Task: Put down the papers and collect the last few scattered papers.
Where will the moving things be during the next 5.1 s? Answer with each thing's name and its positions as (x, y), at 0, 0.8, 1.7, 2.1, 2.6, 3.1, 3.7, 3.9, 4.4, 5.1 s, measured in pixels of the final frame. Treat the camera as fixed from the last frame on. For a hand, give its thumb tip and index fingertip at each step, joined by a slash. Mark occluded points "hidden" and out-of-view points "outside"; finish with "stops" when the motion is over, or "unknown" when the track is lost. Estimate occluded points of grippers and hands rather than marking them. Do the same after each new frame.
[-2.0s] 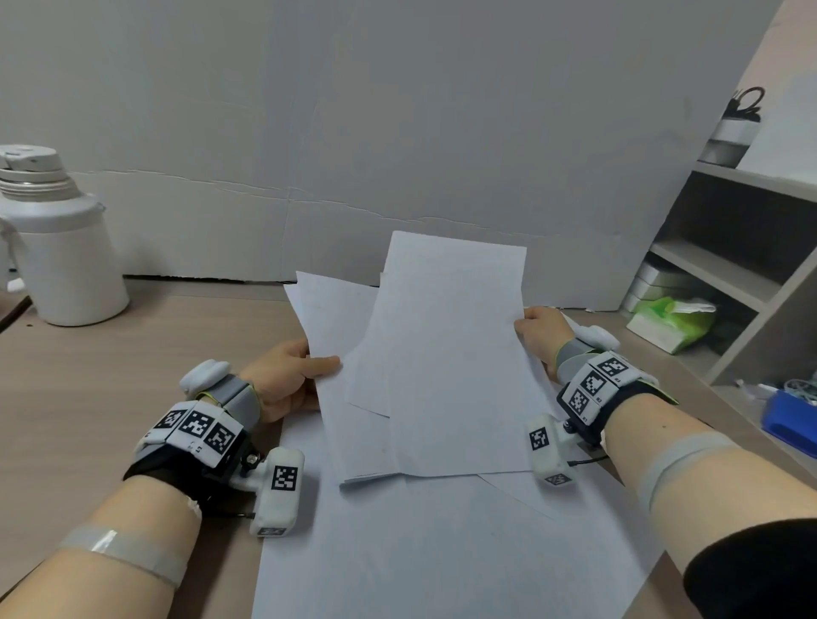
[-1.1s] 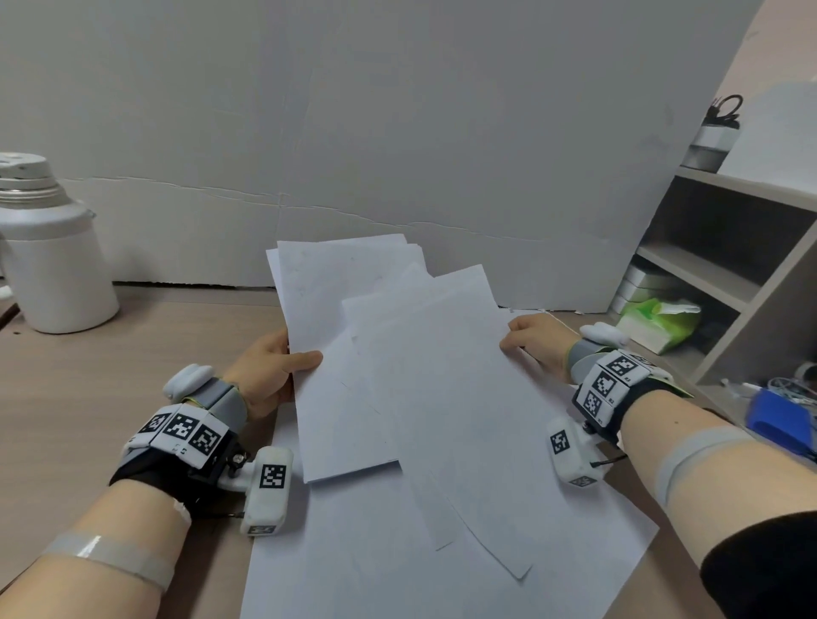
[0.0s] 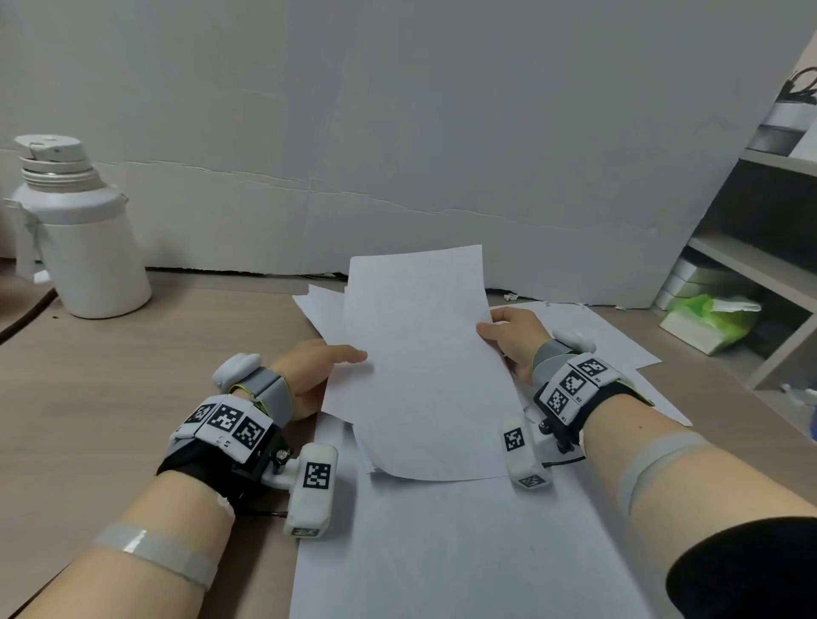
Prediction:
stack of white papers: (347, 376) (381, 299) (397, 308) (393, 307) (393, 311) (402, 313) (397, 314) (397, 314) (401, 320) (417, 345)
loose bunch of white paper sheets: (610, 472) (568, 450) (571, 480) (552, 467) (558, 454) (571, 400) (577, 394) (578, 397) (585, 390) (651, 273)
left hand: (364, 359)/(368, 359) (351, 336)/(344, 310) (361, 342)/(354, 317) (358, 341)/(351, 316) (359, 343)/(354, 314) (366, 344)/(360, 316) (362, 345)/(356, 315) (361, 345)/(355, 318) (364, 349)/(359, 319) (381, 366)/(375, 344)
right hand: (477, 332)/(475, 325) (545, 411)/(574, 394) (568, 465)/(635, 429) (579, 441)/(654, 419) (635, 442)/(653, 443) (645, 429)/(669, 427) (627, 428)/(659, 421) (647, 410)/(668, 422) (658, 418)/(669, 409) (707, 333)/(710, 324)

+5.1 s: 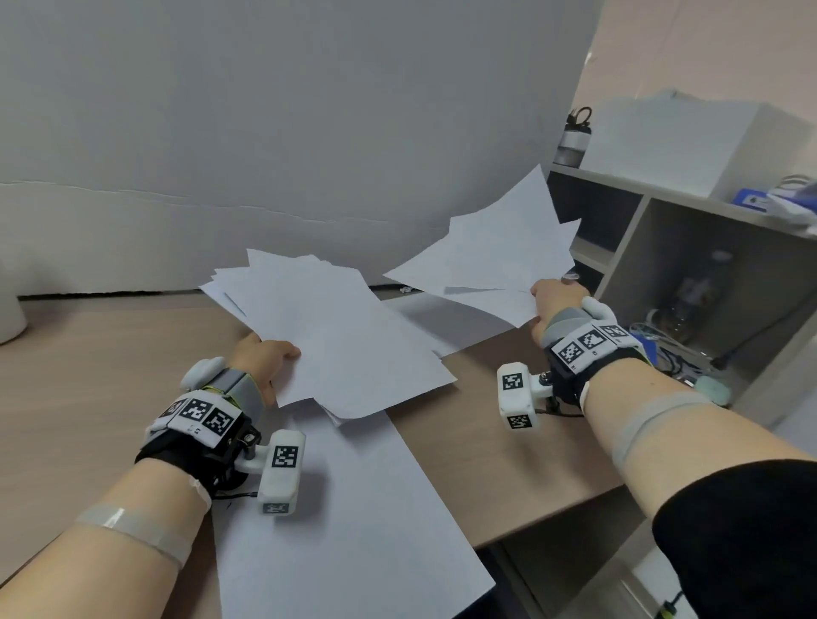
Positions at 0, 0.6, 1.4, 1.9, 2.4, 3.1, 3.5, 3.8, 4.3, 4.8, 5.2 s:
stack of white papers: (329, 332) (330, 359) (310, 312) (249, 265) (255, 264) (259, 266) (256, 270) (258, 272) (303, 283) (351, 299) (367, 325)
loose bunch of white paper sheets: (495, 253) (386, 298) hidden hidden hidden hidden hidden hidden hidden hidden hidden
white paper sheet: (334, 510) (334, 510) (334, 510) (340, 513) (339, 512) (398, 442) (407, 452) (420, 424) (444, 421) (448, 429) (445, 434)
white paper sheet: (447, 322) (447, 322) (447, 322) (447, 322) (447, 322) (442, 315) (429, 332) (418, 337) (456, 332) (488, 341) (492, 355)
left hand: (299, 354)/(291, 337) (306, 360)/(303, 352) (294, 345)/(284, 341) (247, 303)/(228, 313) (249, 306)/(225, 312) (252, 303)/(237, 307) (253, 303)/(229, 308) (248, 306)/(231, 309) (297, 311)/(273, 319) (340, 333)/(321, 334) (359, 354)/(339, 359)
right hand: (535, 291)/(538, 286) (438, 332)/(452, 324) (431, 329)/(431, 350) (334, 411)/(391, 399) (354, 416)/(395, 399) (395, 375)/(433, 348) (387, 400)/(439, 352) (406, 376)/(461, 339) (429, 369)/(483, 345) (464, 368)/(506, 343) (476, 369)/(513, 365)

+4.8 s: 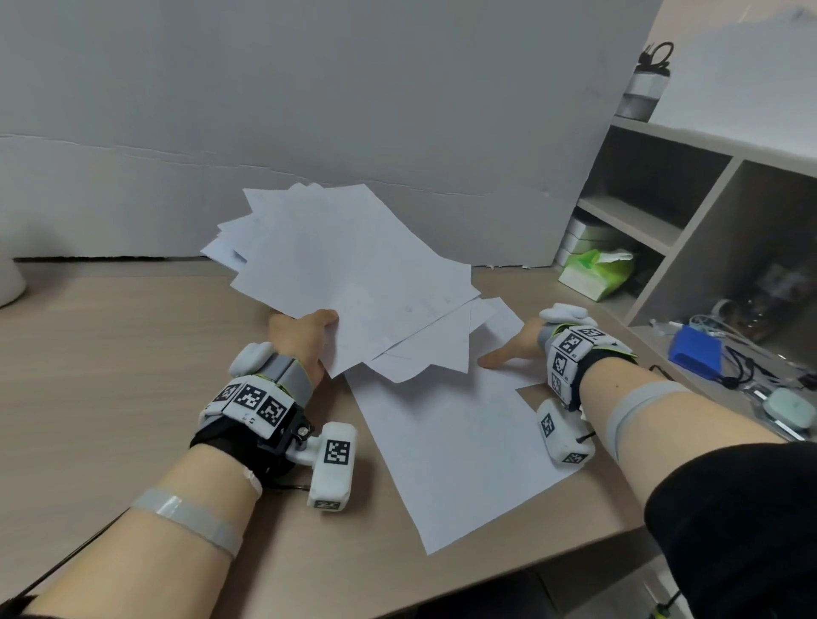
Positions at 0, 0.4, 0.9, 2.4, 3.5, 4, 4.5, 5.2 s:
stack of white papers: (351, 276) (368, 305) (352, 303) (373, 311) (405, 328) (413, 345) (405, 336) (410, 370)
white paper sheet: (453, 428) (450, 432) (428, 453) (497, 362) (413, 284) hidden hidden hidden
white paper sheet: (495, 345) (502, 359) (495, 376) (518, 349) (446, 307) hidden hidden hidden
left hand: (335, 314)/(317, 313) (357, 338)/(338, 340) (343, 337)/(329, 341) (365, 340)/(348, 338) (364, 336)/(365, 331) (371, 352)/(371, 346) (354, 356)/(350, 335) (371, 324)/(369, 338)
right hand: (476, 361)/(531, 333) (491, 363)/(537, 359) (483, 396)/(507, 389) (506, 367)/(506, 367) (510, 306)/(503, 308) (481, 333)/(487, 362) (491, 334)/(505, 340) (439, 310)/(450, 310)

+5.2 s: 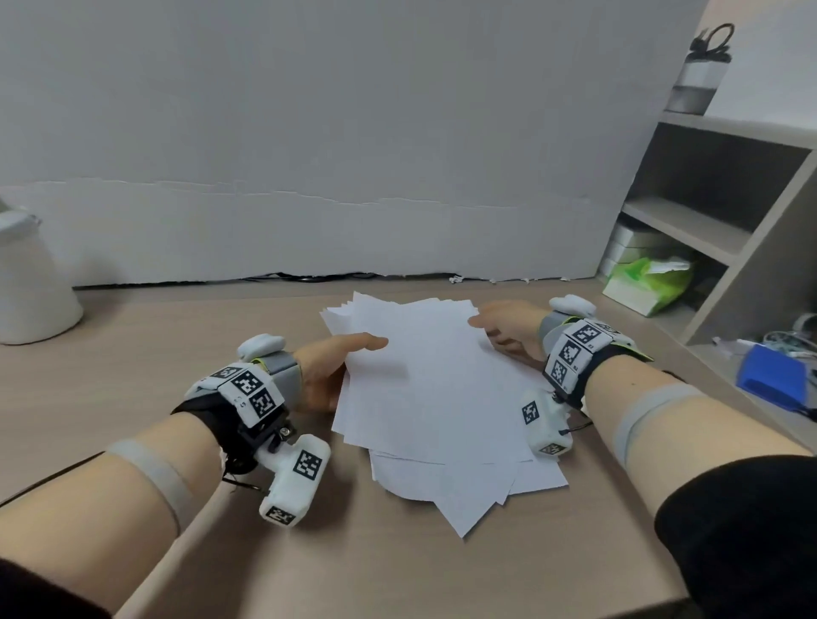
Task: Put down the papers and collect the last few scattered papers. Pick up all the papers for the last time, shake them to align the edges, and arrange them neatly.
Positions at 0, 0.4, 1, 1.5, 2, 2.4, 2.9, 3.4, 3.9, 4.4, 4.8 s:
stack of white papers: (431, 396) (443, 391) (426, 356) (393, 295) (396, 189) (398, 234) (403, 229) (414, 246) (399, 243) (330, 172) (340, 211)
left hand: (388, 350)/(388, 363) (411, 345)/(396, 352) (368, 350)/(364, 330) (331, 217)/(315, 217) (329, 213)/(307, 203) (346, 262)/(306, 212) (343, 242)/(297, 193) (360, 260)/(338, 212) (347, 244)/(346, 233) (299, 217)/(283, 222) (270, 256)/(260, 245)
right hand: (463, 331)/(476, 330) (490, 343)/(505, 352) (481, 331)/(486, 323) (449, 278)/(455, 251) (457, 204)/(475, 183) (447, 242)/(462, 217) (451, 221)/(474, 180) (468, 229)/(508, 203) (466, 244)/(526, 229) (418, 273)/(428, 268) (421, 254)/(432, 247)

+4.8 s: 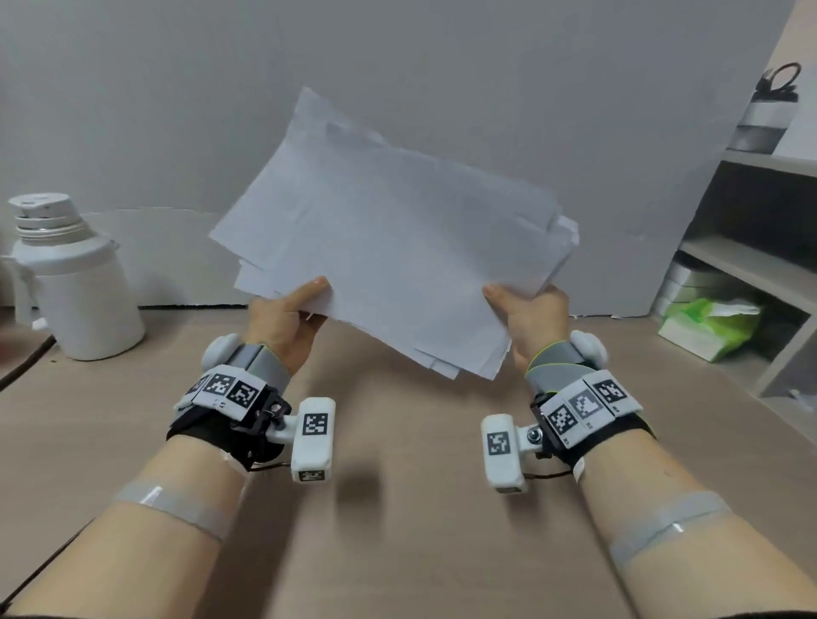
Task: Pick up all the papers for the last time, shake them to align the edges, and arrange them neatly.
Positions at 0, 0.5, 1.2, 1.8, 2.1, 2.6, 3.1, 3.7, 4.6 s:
stack of white papers: (402, 245) (407, 278) (401, 304) (401, 308) (400, 302) (398, 309) (397, 299) (389, 305) (394, 297)
left hand: (332, 288)/(321, 276) (284, 298)/(265, 264) (299, 304)/(287, 301) (325, 293)/(304, 265) (329, 282)/(292, 247) (328, 285)/(253, 220) (336, 292)/(305, 260) (330, 277)/(246, 191) (321, 274)/(299, 252)
right hand: (481, 291)/(493, 284) (483, 292)/(493, 287) (481, 317)/(484, 300) (476, 312)/(482, 288) (477, 304)/(485, 278) (481, 303)/(497, 271) (465, 301)/(485, 271) (467, 285)/(485, 224) (468, 291)/(473, 275)

